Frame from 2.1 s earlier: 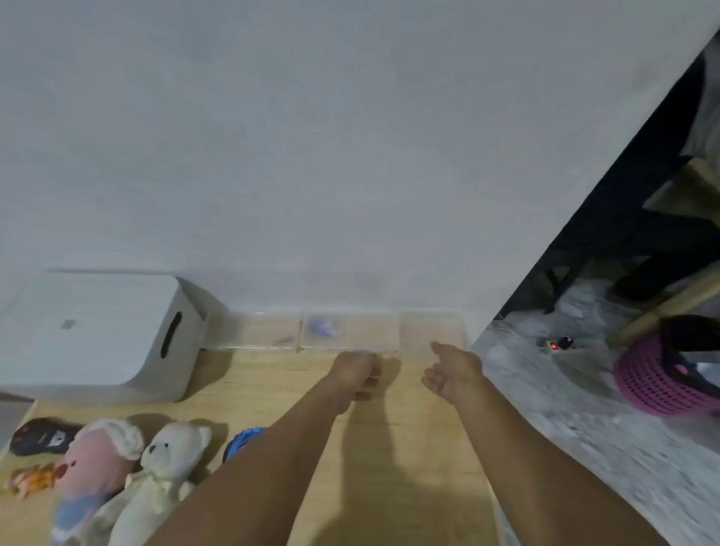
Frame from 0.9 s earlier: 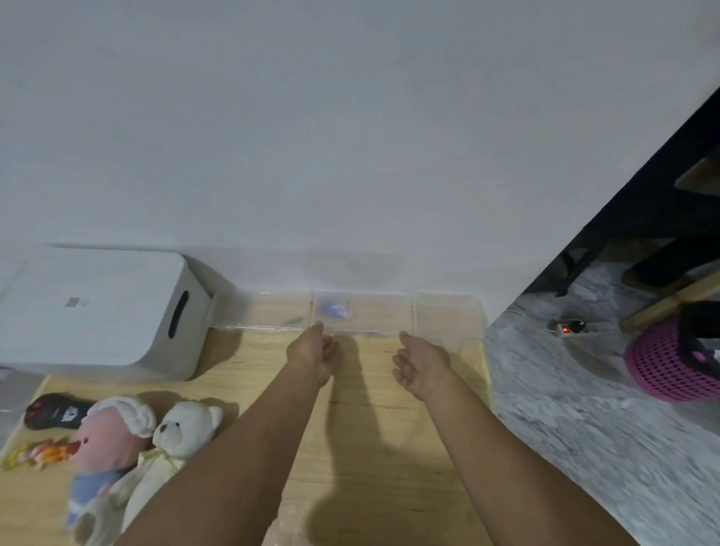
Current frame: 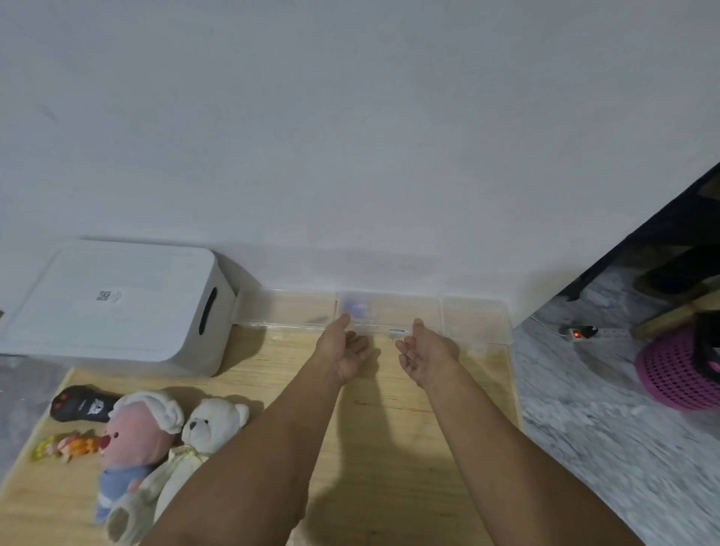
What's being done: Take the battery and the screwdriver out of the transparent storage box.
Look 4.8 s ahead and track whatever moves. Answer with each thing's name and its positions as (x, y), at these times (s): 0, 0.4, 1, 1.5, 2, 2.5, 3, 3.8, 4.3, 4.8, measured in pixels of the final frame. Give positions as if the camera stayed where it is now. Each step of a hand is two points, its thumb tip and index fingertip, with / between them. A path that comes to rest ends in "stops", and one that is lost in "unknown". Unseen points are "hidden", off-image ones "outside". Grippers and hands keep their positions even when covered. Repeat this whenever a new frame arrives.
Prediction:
left hand: (353, 315)/(363, 330) (283, 324)/(287, 336) (255, 323)/(262, 317) (253, 323)/(260, 327) (262, 365)/(259, 313) (263, 365)/(261, 313) (265, 363)/(262, 312) (257, 364)/(263, 314) (295, 362)/(304, 338) (339, 366)/(351, 337)
right hand: (411, 322)/(407, 332) (345, 329)/(345, 339) (308, 329)/(307, 333) (305, 310)/(305, 311) (303, 303)/(300, 321) (301, 328)/(300, 325) (300, 333)/(299, 323) (322, 363)/(317, 355) (347, 364)/(350, 358) (395, 332)/(391, 325)

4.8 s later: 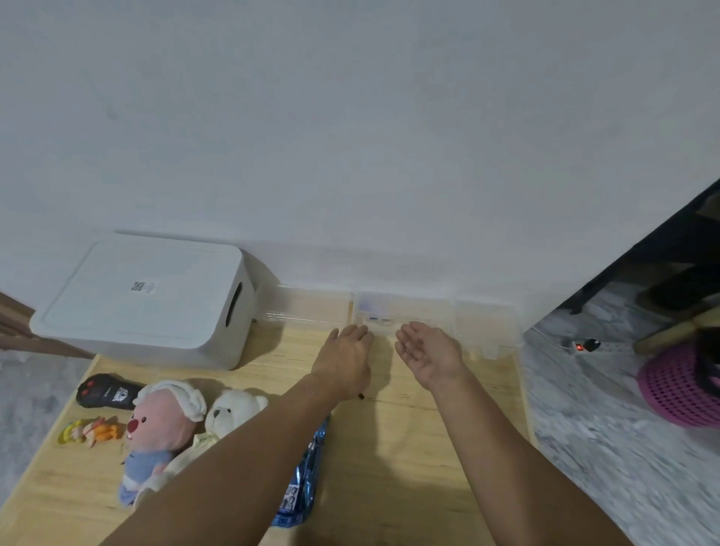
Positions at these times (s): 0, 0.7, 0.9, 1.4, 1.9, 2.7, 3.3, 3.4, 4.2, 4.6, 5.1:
bunch of blue batteries: (370, 307) (370, 307) (370, 307) (377, 314) (372, 317) (381, 313) (400, 358) stops
left hand: (357, 362)/(367, 335) (356, 363)/(369, 317) (358, 362)/(371, 320) (359, 362)/(368, 320) (350, 359)/(359, 319) (347, 358)/(359, 319) (345, 327)/(359, 287) (351, 321)/(360, 286) (361, 325)/(362, 294) stops
right hand: (411, 332)/(406, 325) (419, 338)/(421, 347) (414, 334)/(413, 344) (393, 316)/(381, 307) (384, 318)/(379, 316) (392, 315)/(379, 311) (403, 360)/(393, 350) (403, 369)/(395, 357) (396, 331)/(391, 324) (386, 314)/(387, 316) (393, 321)/(386, 312)

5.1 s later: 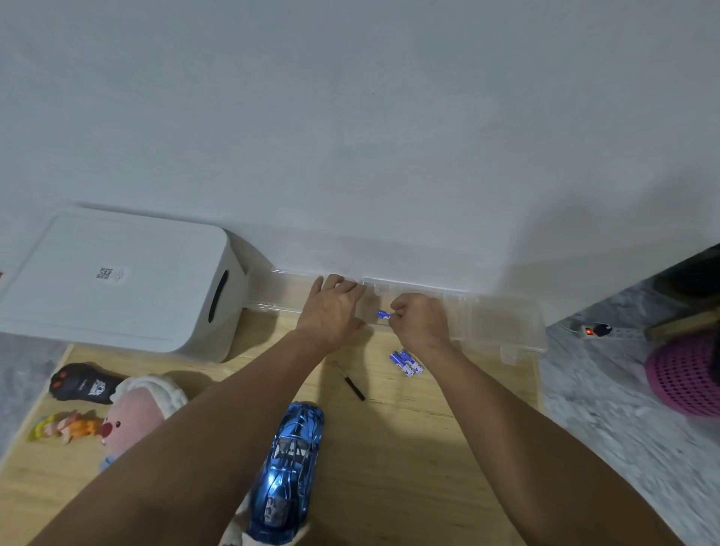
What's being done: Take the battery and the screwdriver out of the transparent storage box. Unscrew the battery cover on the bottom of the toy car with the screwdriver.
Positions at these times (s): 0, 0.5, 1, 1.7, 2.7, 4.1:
blue toy car: (288, 471) (288, 471) (288, 471) (288, 471) (306, 467) (327, 365)
small black screwdriver: (353, 387) (353, 387) (353, 387) (353, 387) (348, 391) (366, 315)
long clear plastic box: (414, 308) (416, 309) (417, 309) (433, 346) stops
blue AA battery: (386, 315) (382, 325) (400, 329) (426, 364) (430, 387) (430, 387)
left hand: (363, 318)/(363, 281) (365, 317)/(364, 279) (364, 317)/(363, 286) (345, 341)/(346, 312) (305, 453)/(283, 412) (315, 329)/(294, 283)
right hand: (399, 316)/(391, 305) (393, 319)/(392, 325) (406, 329)/(403, 329) (435, 367)/(431, 354) (359, 390)/(366, 384) (362, 305)/(368, 290)

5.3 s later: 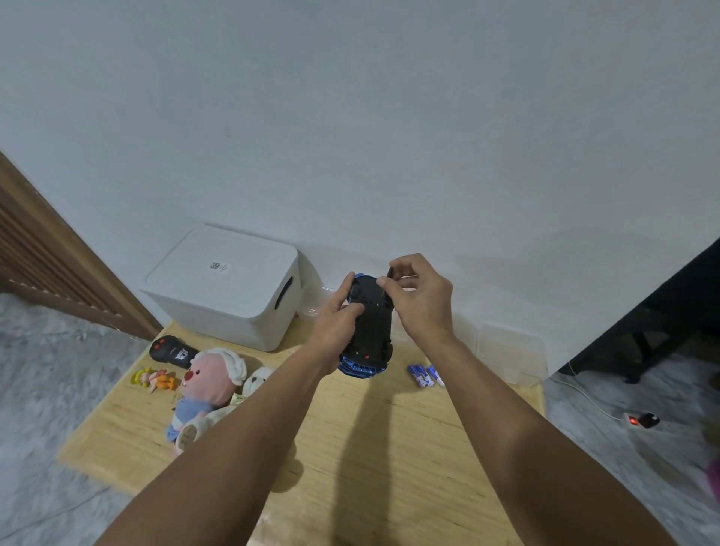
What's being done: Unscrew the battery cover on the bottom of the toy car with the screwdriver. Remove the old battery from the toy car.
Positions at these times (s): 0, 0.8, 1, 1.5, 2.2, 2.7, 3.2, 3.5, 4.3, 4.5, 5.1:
blue toy car: (367, 325) (371, 324) (372, 325) (374, 323) (371, 327) (366, 339) (344, 366) (336, 379) (349, 382) (348, 384) (324, 382)
small black screwdriver: (388, 277) (387, 274) (391, 275) (395, 271) (404, 298) hidden hidden hidden hidden hidden (392, 367)
black battery cover: (369, 325) (369, 325) (369, 325) (369, 325) (369, 325) (369, 325) (369, 325) (369, 325) (342, 375) (344, 375) (369, 381)
left hand: (362, 305)/(357, 273) (365, 305)/(360, 271) (366, 306)/(360, 272) (368, 304)/(362, 269) (367, 307)/(360, 273) (362, 324)/(357, 285) (337, 348)/(331, 315) (327, 359)/(319, 330) (337, 366)/(341, 332) (339, 368)/(343, 333) (311, 371)/(320, 341)
right hand: (382, 278)/(390, 268) (386, 273)/(384, 256) (398, 274)/(388, 258) (401, 272)/(393, 252) (393, 296)/(384, 292) (382, 311)/(380, 315) (399, 373)/(392, 372) (405, 406)/(399, 402) (361, 358)/(347, 350) (354, 367)/(349, 355) (381, 368)/(383, 366)

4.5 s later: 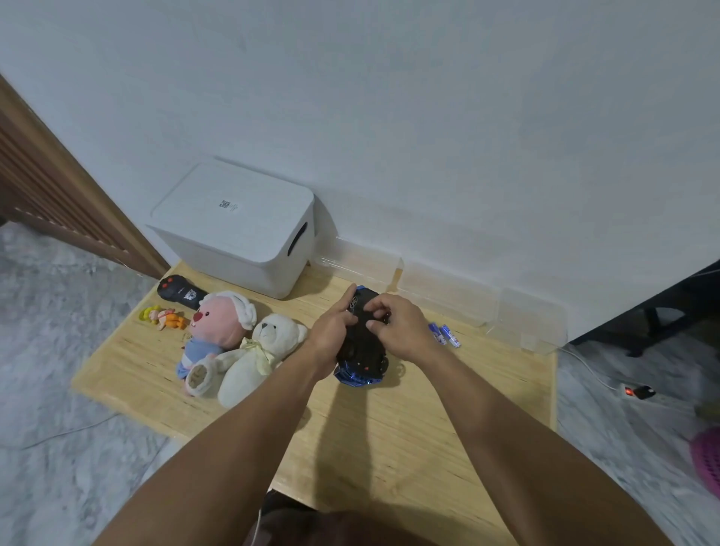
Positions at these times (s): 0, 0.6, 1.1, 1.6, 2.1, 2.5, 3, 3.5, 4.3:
blue toy car: (361, 339) (337, 335) (345, 330) (360, 322) (356, 324) (353, 331) (357, 331) (359, 330) (367, 329)
small black screwdriver: hidden (406, 325) hidden hidden hidden hidden hidden (434, 368) (434, 368)
black battery cover: (364, 331) (385, 338) (384, 349) stops
blue AA battery: hidden (341, 319) (341, 319) (365, 312) (364, 308) (402, 325) (410, 343) stops
left hand: (353, 322)/(358, 286) (324, 323)/(333, 293) (332, 318)/(338, 288) (357, 315)/(346, 277) (354, 314)/(341, 280) (347, 321)/(333, 289) (350, 320)/(339, 288) (351, 319)/(341, 287) (357, 319)/(348, 285)
right hand: (368, 323)/(364, 310) (394, 325)/(397, 323) (394, 325)/(392, 322) (378, 320)/(376, 322) (373, 304)/(378, 309) (407, 323)/(409, 328) (414, 349)/(418, 345) (436, 362)/(438, 350) (392, 329)/(385, 325)

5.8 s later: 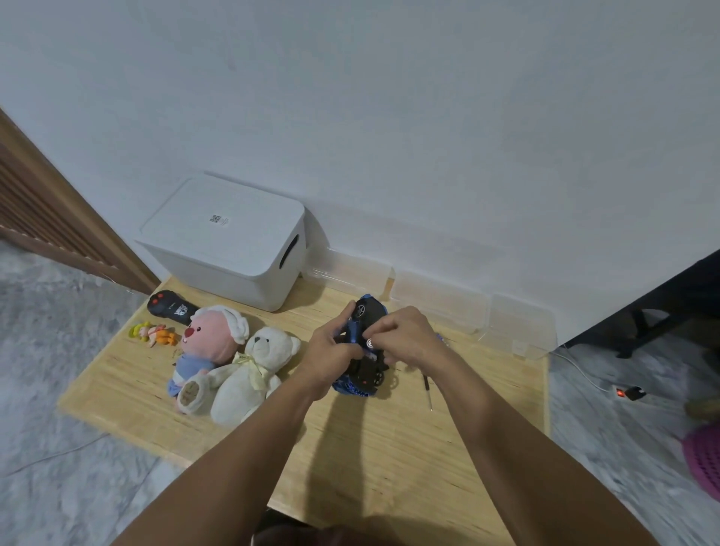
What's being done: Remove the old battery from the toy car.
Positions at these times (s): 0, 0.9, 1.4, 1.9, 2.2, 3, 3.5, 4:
blue toy car: (361, 347) (361, 327) (357, 331) (343, 337) (344, 341) (345, 340) (343, 335) (340, 335)
blue AA battery: (403, 353) (403, 353) (403, 353) (403, 353) (403, 353) (399, 349) (416, 324) (420, 338)
blue AA battery: (369, 342) (396, 361) (398, 358) (417, 372) (427, 380) (429, 360) (431, 347) (430, 356)
blue AA battery: hidden (362, 336) (366, 338) (405, 346) (415, 348) (419, 340) (421, 335) (425, 344)
left hand: (364, 358)/(358, 304) (354, 320)/(350, 288) (352, 324)/(346, 292) (340, 323)/(328, 297) (339, 327)/(328, 301) (341, 325)/(316, 299) (342, 317)/(355, 323) (342, 326)/(342, 316)
right hand: (373, 340)/(364, 337) (385, 350)/(372, 344) (380, 341)/(379, 343) (410, 349)/(412, 351) (416, 362)/(414, 350) (407, 356)/(409, 363) (415, 324)/(406, 325) (413, 325)/(404, 325)

